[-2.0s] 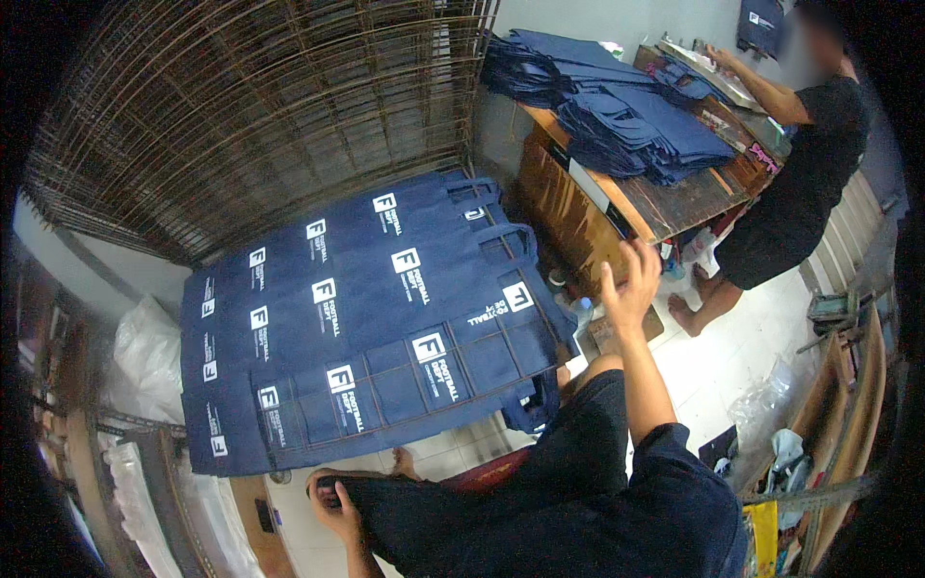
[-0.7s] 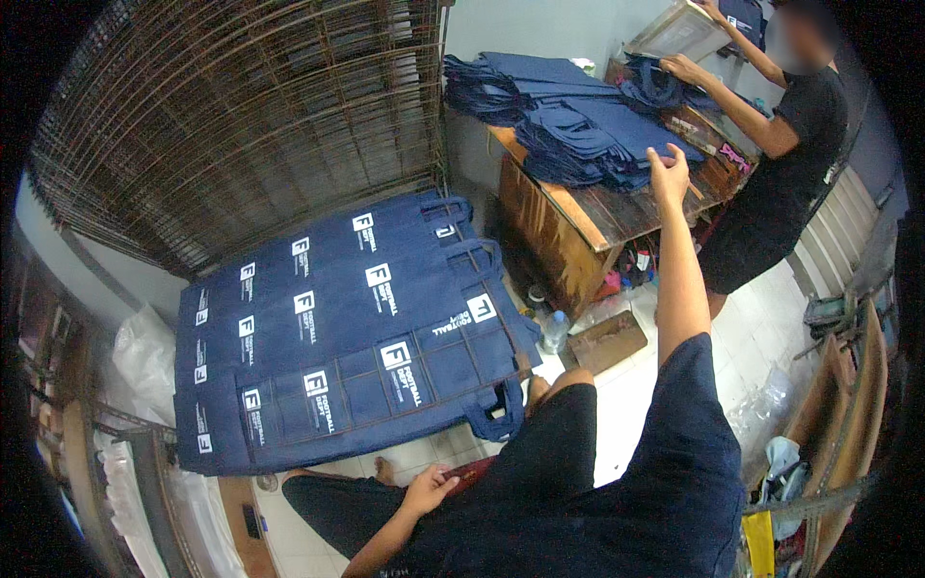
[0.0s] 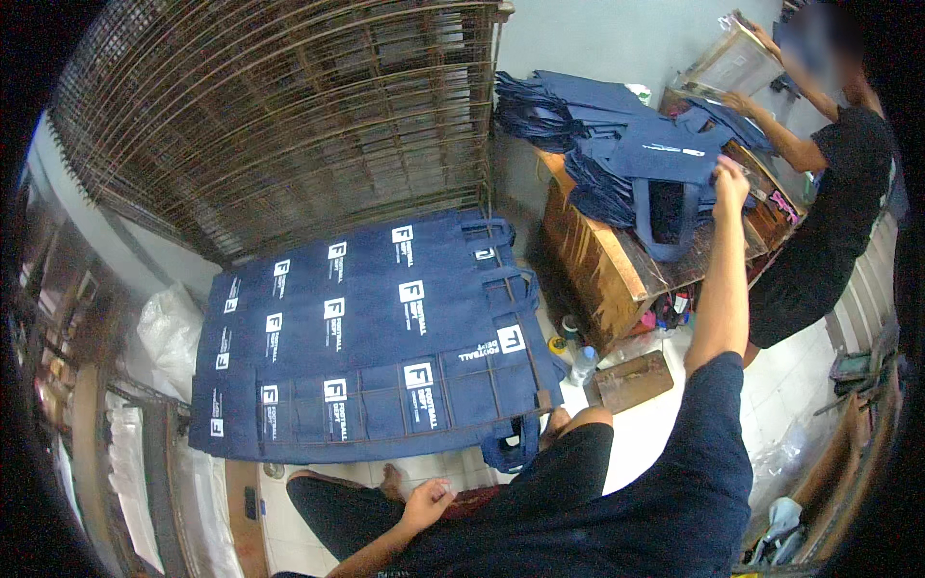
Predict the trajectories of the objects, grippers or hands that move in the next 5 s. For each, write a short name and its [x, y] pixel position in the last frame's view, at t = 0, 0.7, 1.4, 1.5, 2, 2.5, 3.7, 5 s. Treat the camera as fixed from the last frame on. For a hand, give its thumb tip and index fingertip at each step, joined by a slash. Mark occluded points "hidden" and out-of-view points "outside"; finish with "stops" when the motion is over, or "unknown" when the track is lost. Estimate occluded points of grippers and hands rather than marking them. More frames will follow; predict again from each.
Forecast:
navy tote bag with Football Dept logo: [665, 159] [445, 367] [264, 404] [275, 412] [287, 416] [288, 415] [289, 416] hidden
left hand: [456, 495]/[449, 484] [405, 400]/[463, 393] [196, 396]/[203, 402] [218, 422]/[220, 420] [254, 446]/[241, 451] [255, 448]/[241, 453] [253, 462]/[237, 470] unknown
right hand: [714, 165]/[715, 155] [469, 234]/[416, 204] [372, 380]/[363, 355] [366, 373]/[358, 362] [371, 377]/[363, 371] [367, 378]/[361, 372] [372, 374]/[369, 361] [202, 484]/[206, 483]

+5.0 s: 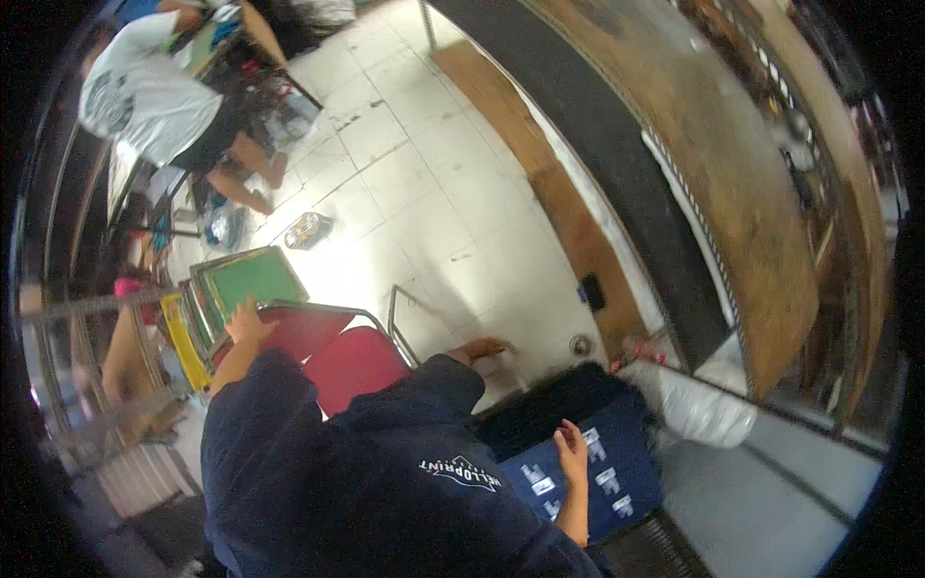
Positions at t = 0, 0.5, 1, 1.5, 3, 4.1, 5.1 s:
left hand: [279, 330]/[252, 299] [296, 317]/[264, 298] [313, 340]/[289, 328] [321, 160]/[299, 171] [297, 51]/[298, 67] outside outside
right hand: [557, 434]/[563, 422] [586, 400]/[591, 397] [575, 218]/[581, 214] [448, 50]/[454, 46] outside outside outside

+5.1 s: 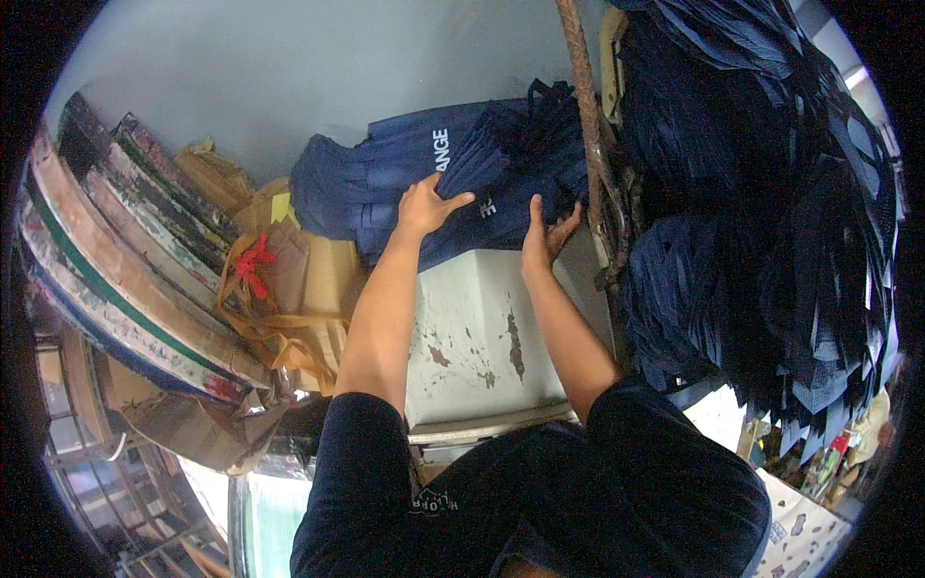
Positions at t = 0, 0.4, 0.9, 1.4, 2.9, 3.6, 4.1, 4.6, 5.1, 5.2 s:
stack of navy Change The Game tote bags: [441, 176] [439, 175] [440, 175] [441, 170] [436, 178] [293, 315] [309, 389] [292, 274] [437, 192] [448, 186]
left hand: [470, 199]/[436, 174] [465, 187]/[434, 173] [458, 183]/[432, 172] [473, 199]/[429, 176] [447, 183]/[428, 154] [163, 339]/[181, 313] [206, 468]/[233, 446] [156, 207]/[166, 133] [146, 295]/[129, 219] [196, 357]/[168, 255]
right hand: [534, 197]/[575, 204] [537, 208]/[578, 203] [543, 211]/[575, 203] [508, 189]/[539, 178] [530, 214]/[578, 202] [461, 267]/[378, 293] [407, 319]/[339, 348] [421, 273]/[425, 235] [479, 209]/[505, 226] [486, 206]/[512, 237]

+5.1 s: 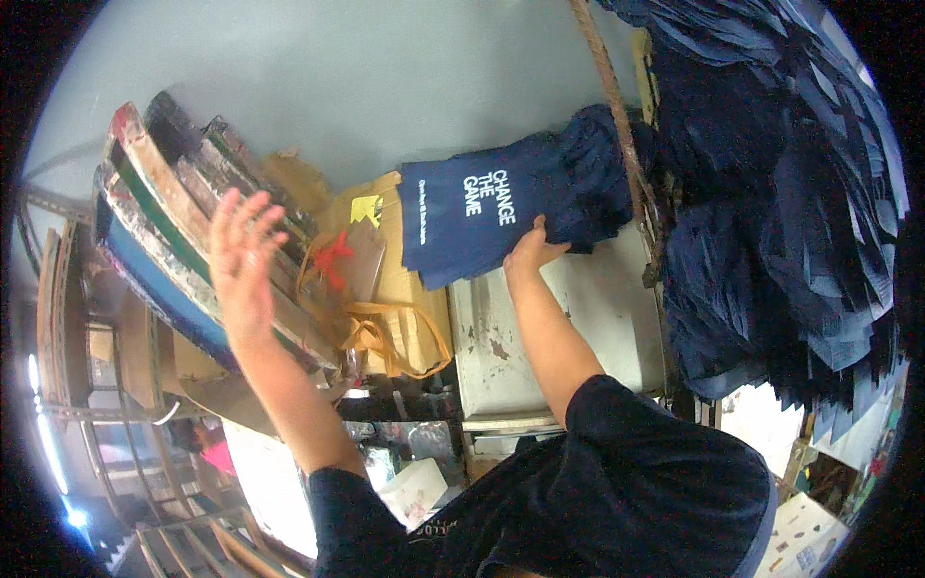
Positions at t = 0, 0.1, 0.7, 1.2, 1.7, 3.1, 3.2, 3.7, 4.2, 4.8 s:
stack of navy Change The Game tote bags: [506, 199] [516, 195] [521, 188] [490, 175] [498, 320] [619, 486] [610, 465] [597, 388] [532, 396] [576, 394]
left hand: [253, 246]/[237, 191] [294, 296]/[274, 221] [367, 365]/[351, 320] [370, 412]/[345, 395] [365, 334]/[415, 296] [545, 500]/[551, 464] [543, 479]/[549, 443] [544, 384]/[557, 359] [458, 385]/[481, 343] [522, 392]/[528, 375]
right hand: [543, 215]/[567, 233] [549, 213]/[573, 243] [552, 197]/[546, 206] [500, 163]/[565, 149] [575, 334]/[559, 201] [680, 521]/[736, 429] [683, 502]/[715, 417] [639, 413]/[673, 369] [590, 485]/[673, 392] [615, 399]/[642, 357]

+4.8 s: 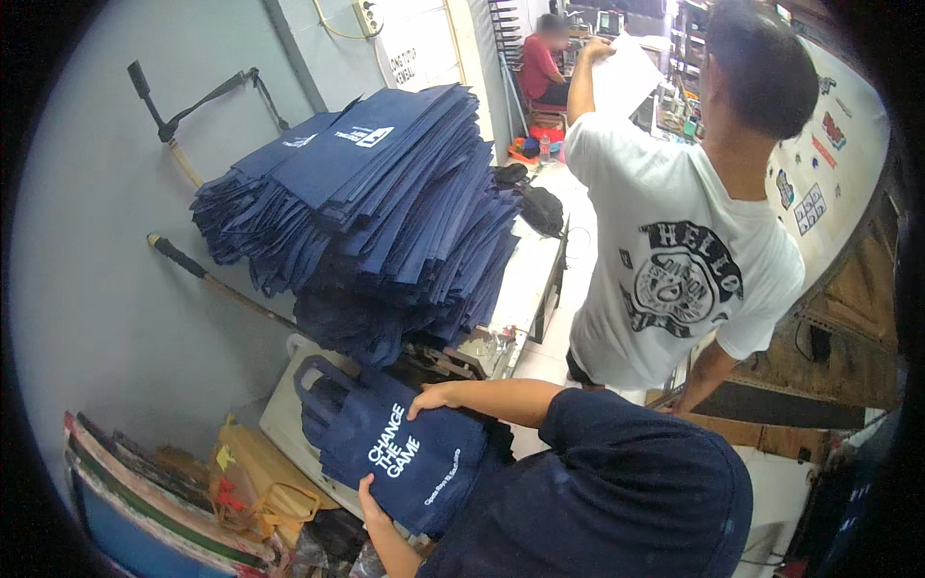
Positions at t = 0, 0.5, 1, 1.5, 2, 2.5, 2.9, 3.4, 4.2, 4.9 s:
stack of navy Change The Game tote bags: [405, 448] [393, 443] [539, 405] [548, 318] [513, 308] [532, 338] [541, 306] [546, 297] [535, 307] [537, 297]
small white charger plug: hidden hidden hidden hidden [398, 129] [398, 129] [398, 129] [401, 127] [394, 140] [375, 21]
left hand: [370, 477]/[379, 470] [389, 503]/[364, 482] [529, 482]/[477, 455] [541, 381]/[502, 369] [532, 363]/[502, 371] [585, 379]/[567, 397] [588, 332]/[573, 344] [594, 312]/[579, 331] [598, 324]/[578, 343] [588, 318]/[569, 338]
right hand: [408, 421]/[419, 390] [460, 427]/[411, 364] [579, 399]/[562, 382] [635, 313]/[638, 296] [551, 174]/[553, 168] [426, 153]/[404, 134] [424, 148]/[401, 139] [430, 139]/[407, 134] [402, 144]/[386, 139] [382, 26]/[379, 16]

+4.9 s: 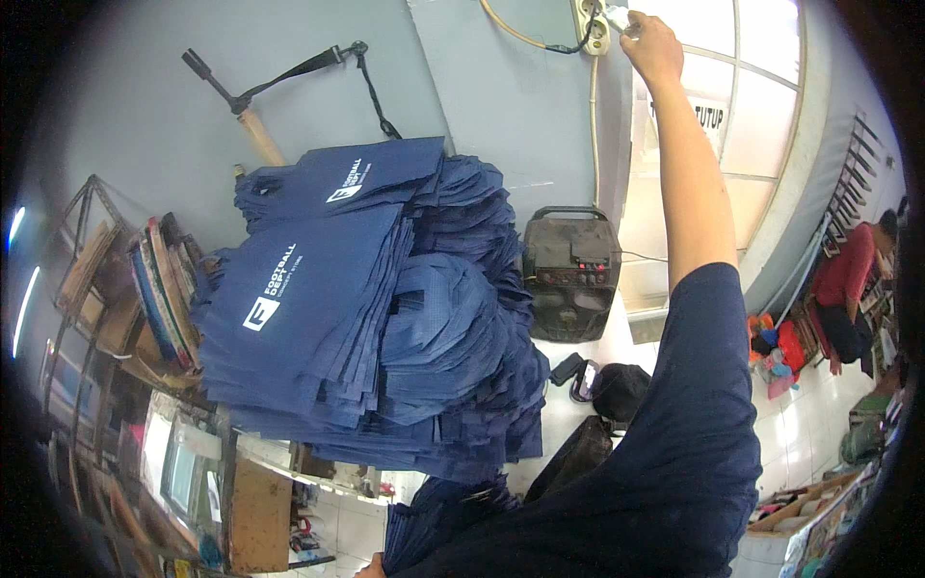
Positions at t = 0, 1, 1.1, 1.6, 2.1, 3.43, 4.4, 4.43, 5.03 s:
stack of navy Change The Game tote bags: [434, 513] [432, 531] [432, 529] [373, 563] [295, 559] outside hidden hidden hidden
left hand: [395, 567]/[372, 549] outside/[374, 563] outside/[376, 565] outside outside/[269, 568] outside unknown
right hand: [626, 36]/[630, 13] [608, 18]/outside [607, 16]/outside unknown

